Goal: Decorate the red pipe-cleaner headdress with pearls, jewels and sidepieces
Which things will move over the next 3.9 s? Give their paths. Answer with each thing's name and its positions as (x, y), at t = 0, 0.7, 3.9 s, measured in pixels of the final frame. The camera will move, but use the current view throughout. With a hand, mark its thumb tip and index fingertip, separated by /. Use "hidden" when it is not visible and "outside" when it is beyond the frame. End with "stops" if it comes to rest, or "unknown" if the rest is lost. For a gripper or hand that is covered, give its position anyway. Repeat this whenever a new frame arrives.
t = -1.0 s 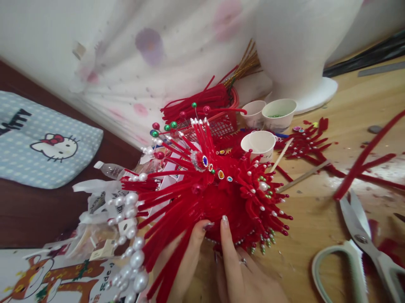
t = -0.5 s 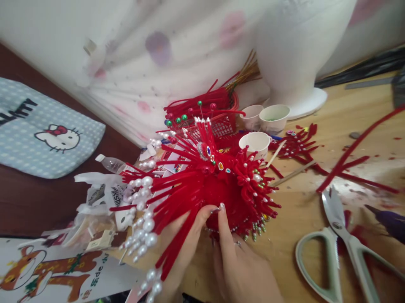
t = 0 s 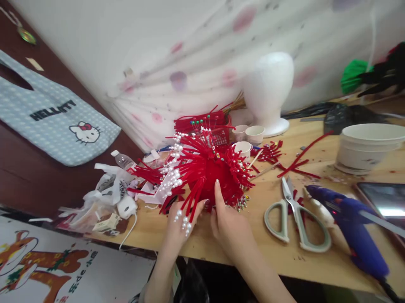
red pipe-cleaner headdress: (209, 175) (217, 174) (210, 179)
right hand: (218, 210)/(216, 182) (224, 210)/(215, 190) (233, 202)/(230, 197)

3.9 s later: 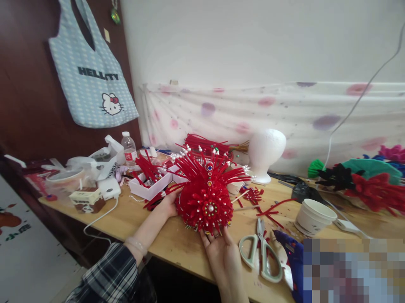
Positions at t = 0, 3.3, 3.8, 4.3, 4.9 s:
right hand: (222, 221)/(219, 216) (224, 221)/(220, 218) (223, 221)/(221, 217) (226, 222)/(222, 218) (222, 224)/(228, 213)

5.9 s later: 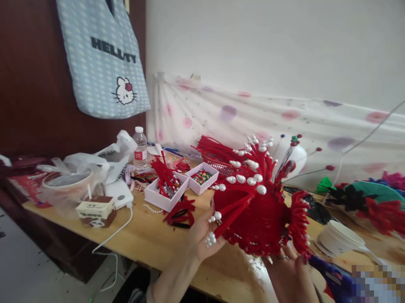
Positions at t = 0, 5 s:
red pipe-cleaner headdress: (256, 215) (233, 218)
left hand: (217, 204)/(227, 197) (159, 194)/(156, 185)

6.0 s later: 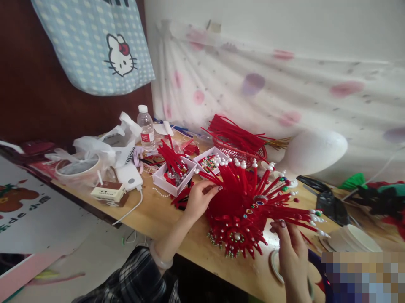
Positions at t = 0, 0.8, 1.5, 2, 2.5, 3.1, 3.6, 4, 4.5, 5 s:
left hand: (220, 187)/(219, 188) (225, 185)/(226, 189) (227, 189)/(232, 187) (228, 190)/(230, 190) (225, 191)/(228, 189) (222, 191)/(225, 186) (222, 193)/(224, 187) (226, 193)/(225, 189) (228, 189)/(224, 184) unknown
right hand: (278, 221)/(273, 220) (270, 209)/(270, 216) (270, 210)/(270, 218) (269, 209)/(267, 216) (278, 212)/(272, 217) (275, 225)/(271, 226) (273, 235)/(268, 233) (270, 237)/(266, 236) (267, 241)/(258, 242) (272, 244)/(258, 242)

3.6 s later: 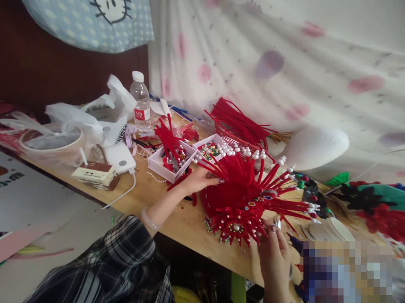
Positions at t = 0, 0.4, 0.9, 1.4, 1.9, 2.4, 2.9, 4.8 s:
left hand: (224, 183)/(226, 177) (230, 184)/(227, 179) (232, 180)/(228, 174) unknown
right hand: (270, 226)/(263, 223) (266, 228)/(260, 225) (263, 231)/(252, 231) (268, 235)/(253, 231) (269, 236)/(255, 234) (271, 236)/(256, 252) unknown

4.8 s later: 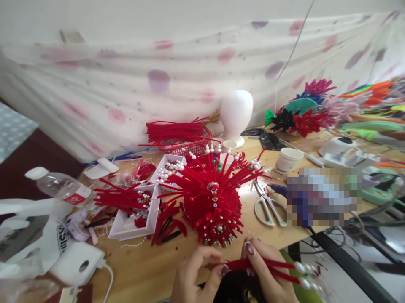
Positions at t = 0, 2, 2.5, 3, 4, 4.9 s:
pearl-tipped red pipe-cleaner bundle: (269, 268) (294, 261) (288, 243) (311, 280) outside outside
right hand: (244, 253)/(242, 266) (266, 280)/(283, 287) (265, 256)/(277, 258) (272, 287)/(277, 286) outside outside

